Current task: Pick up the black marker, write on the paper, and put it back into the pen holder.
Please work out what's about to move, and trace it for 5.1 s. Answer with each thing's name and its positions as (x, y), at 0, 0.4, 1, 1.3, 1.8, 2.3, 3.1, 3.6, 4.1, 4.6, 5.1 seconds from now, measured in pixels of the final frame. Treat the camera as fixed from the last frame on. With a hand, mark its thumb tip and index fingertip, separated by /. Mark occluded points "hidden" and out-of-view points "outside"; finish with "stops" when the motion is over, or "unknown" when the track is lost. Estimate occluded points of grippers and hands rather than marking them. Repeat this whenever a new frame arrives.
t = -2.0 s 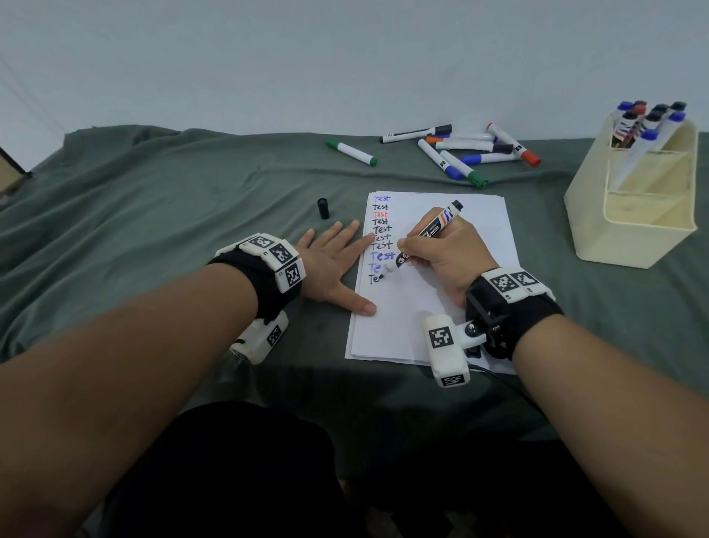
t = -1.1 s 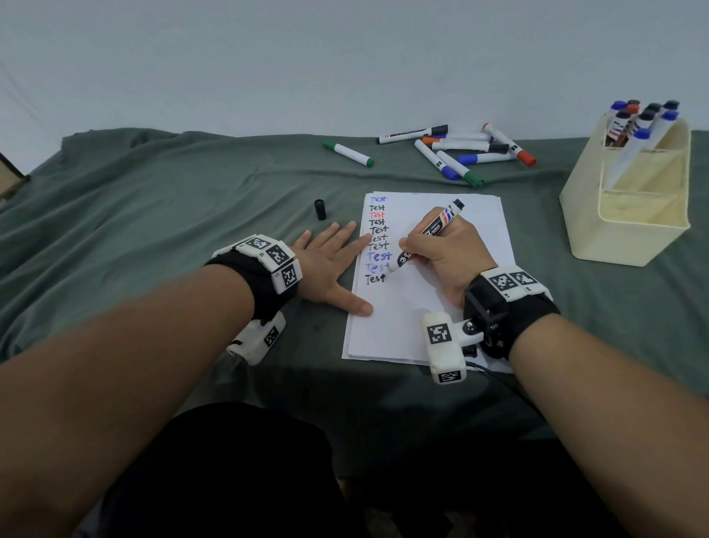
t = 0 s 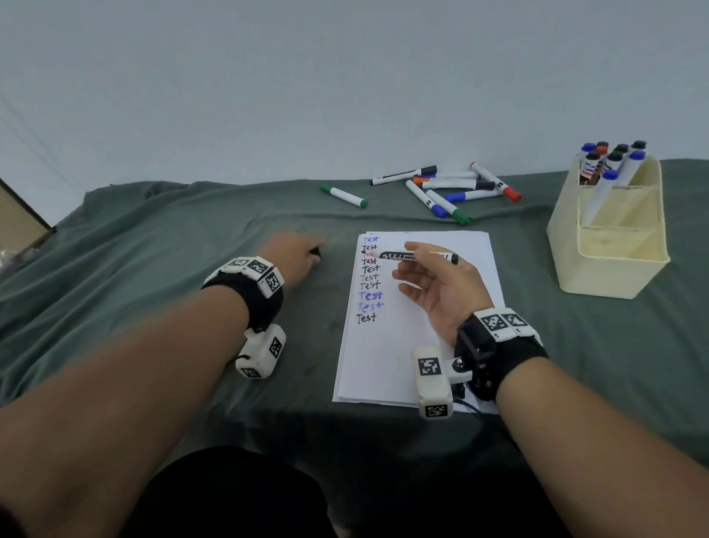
black marker: (413, 256) (406, 259) (403, 263) (410, 258) (423, 248) (519, 153) (591, 195) stops
black marker cap: (316, 253) (350, 249) (362, 258) (369, 251) (386, 235) (474, 188) hidden hidden hidden hidden hidden
left hand: (317, 254)/(322, 236) (340, 247)/(341, 247) (353, 254)/(359, 255) (359, 245)/(364, 245) (395, 295)/(372, 247) (393, 296)/(372, 247) (393, 295)/(372, 246) (395, 295)/(372, 246) (389, 292)/(371, 248) (387, 183)/(381, 174) (379, 183)/(377, 178)
right hand: (415, 254)/(405, 248) (409, 258)/(401, 250) (405, 259)/(397, 253) (407, 256)/(401, 248) (425, 248)/(427, 246) (529, 136)/(575, 89) (599, 160)/(593, 158) (448, 215)/(453, 188) (408, 283)/(415, 244) stops

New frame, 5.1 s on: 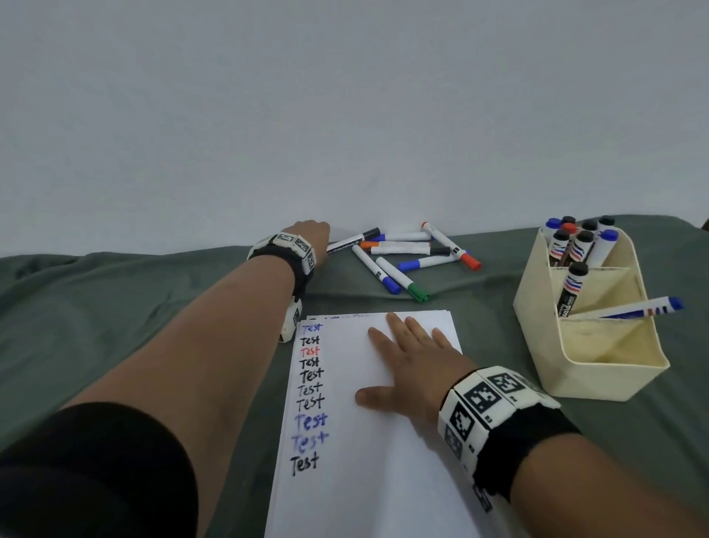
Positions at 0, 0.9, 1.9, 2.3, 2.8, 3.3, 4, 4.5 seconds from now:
black marker: (350, 241) (374, 343) (347, 339) (350, 330) (357, 324) (371, 319) (347, 411) (327, 458)
black marker cap: (371, 233) (357, 351) (313, 334) (241, 324) (231, 346) (229, 352) stops
left hand: (322, 248)/(320, 241) (352, 368)/(345, 302) (336, 340)/(325, 337) (234, 331)/(238, 318) (246, 354)/(245, 322) (291, 503)/(297, 368) (290, 509)/(297, 368) (282, 528)/(296, 368)
right hand: (357, 394)/(369, 325) (378, 332)/(370, 328) (368, 335)/(368, 331) (373, 330)/(375, 324) (374, 328)/(374, 317) (380, 342)/(356, 305) (325, 405)/(346, 383) (309, 438)/(319, 435)

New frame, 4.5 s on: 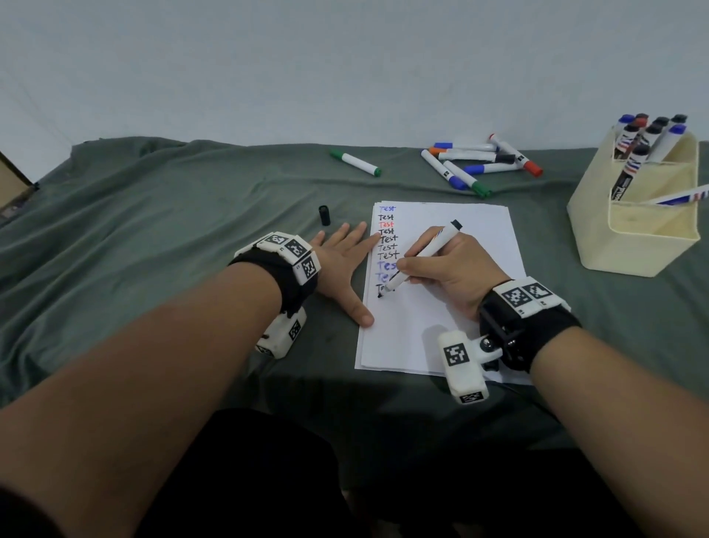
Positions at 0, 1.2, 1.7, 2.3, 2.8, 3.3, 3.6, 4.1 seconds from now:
black marker: (421, 257) (426, 257) (428, 257) (434, 254) (446, 238) (436, 226) (438, 227) (429, 233)
black marker cap: (325, 215) (325, 215) (325, 215) (325, 215) (325, 215) (329, 215) (332, 215) (377, 218)
left hand: (369, 325)/(376, 233) (373, 324)/(376, 232) (375, 325)/(377, 232) (373, 325)/(376, 232) (371, 324)/(377, 233) (375, 237)/(364, 212) (330, 219)/(335, 216) (365, 213)/(369, 214)
right hand: (396, 264)/(406, 259) (403, 266)/(415, 262) (405, 264)/(419, 262) (409, 260)/(421, 257) (426, 234)/(441, 235) (447, 224)/(436, 216) (446, 224)/(437, 213) (436, 231)/(426, 220)

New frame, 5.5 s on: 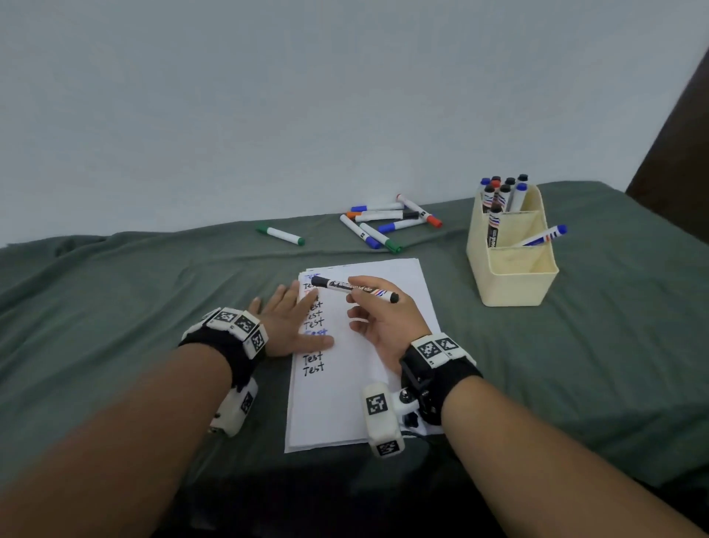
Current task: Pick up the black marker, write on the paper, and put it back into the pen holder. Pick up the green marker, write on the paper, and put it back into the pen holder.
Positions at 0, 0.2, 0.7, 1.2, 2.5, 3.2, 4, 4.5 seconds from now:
black marker: (354, 289) (359, 288) (488, 144) (498, 203) (496, 225) stops
black marker cap: (319, 282) (325, 284) (467, 192) hidden hidden hidden hidden hidden
green marker: (380, 237) (380, 237) (380, 237) (380, 237) (378, 230) (423, 274) (448, 315) (451, 315)
green marker cap: (393, 247) (393, 247) (393, 247) (393, 247) hidden (414, 305) (444, 344) (446, 344)
left hand: (330, 342)/(313, 292) (331, 341)/(313, 290) (333, 339)/(314, 290) (333, 338)/(314, 290) (333, 341)/(315, 289) (329, 309)/(305, 282) (311, 359)/(305, 323) (316, 351)/(314, 338)
right hand: (351, 293)/(347, 282) (357, 289)/(355, 276) (486, 125)/(507, 72) (484, 186)/(482, 196) (388, 234)/(381, 227) (415, 286)/(412, 272) (439, 330)/(435, 318) (442, 330)/(436, 315)

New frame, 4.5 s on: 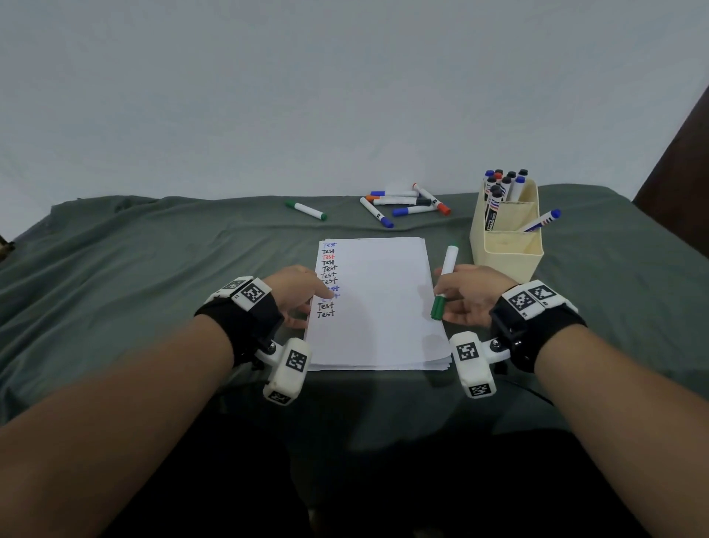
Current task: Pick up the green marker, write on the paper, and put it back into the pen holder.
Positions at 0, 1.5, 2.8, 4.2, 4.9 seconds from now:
green marker: (445, 282) (449, 291) (457, 275) (390, 243) (385, 270)
green marker cap: (439, 307) (443, 320) (456, 297) (296, 256) (255, 267)
stack of white paper: (377, 302) (374, 309) (403, 287) (397, 287) (397, 287)
left hand: (330, 299)/(329, 291) (310, 311)/(326, 305) (346, 298)/(349, 285) (310, 261)/(302, 251) (271, 276)/(268, 256)
right hand: (436, 294)/(433, 282) (442, 306)/(436, 293) (451, 284)/(454, 283) (376, 242)/(376, 241) (374, 276)/(381, 268)

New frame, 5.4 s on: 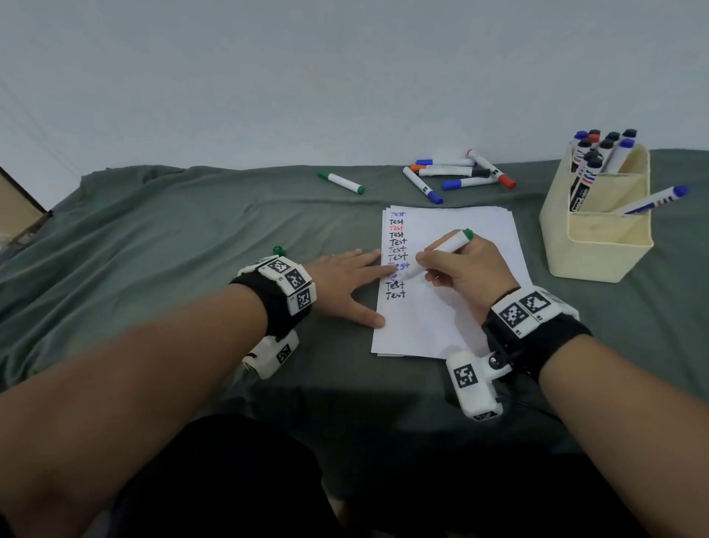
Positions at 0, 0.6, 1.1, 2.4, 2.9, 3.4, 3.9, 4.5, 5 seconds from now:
green marker: (435, 256) (422, 268) (421, 268) (437, 266) (442, 265) (448, 254) (438, 251) (432, 253) (436, 246)
green marker cap: (279, 252) (279, 252) (279, 252) (279, 252) (279, 252) (279, 252) (291, 253) (394, 247) (396, 229)
left hand: (382, 321)/(393, 264) (390, 325)/(395, 264) (389, 327)/(391, 263) (388, 328)/(391, 265) (388, 327)/(391, 264) (362, 280)/(356, 251) (287, 255)/(288, 249) (388, 248)/(388, 245) (403, 236)/(396, 231)
right hand: (420, 255)/(425, 256) (403, 273)/(412, 270) (403, 274)/(414, 269) (420, 272)/(429, 269) (423, 270)/(428, 273) (437, 254)/(442, 248) (440, 252)/(436, 244) (436, 255)/(430, 246) (441, 249)/(436, 239)

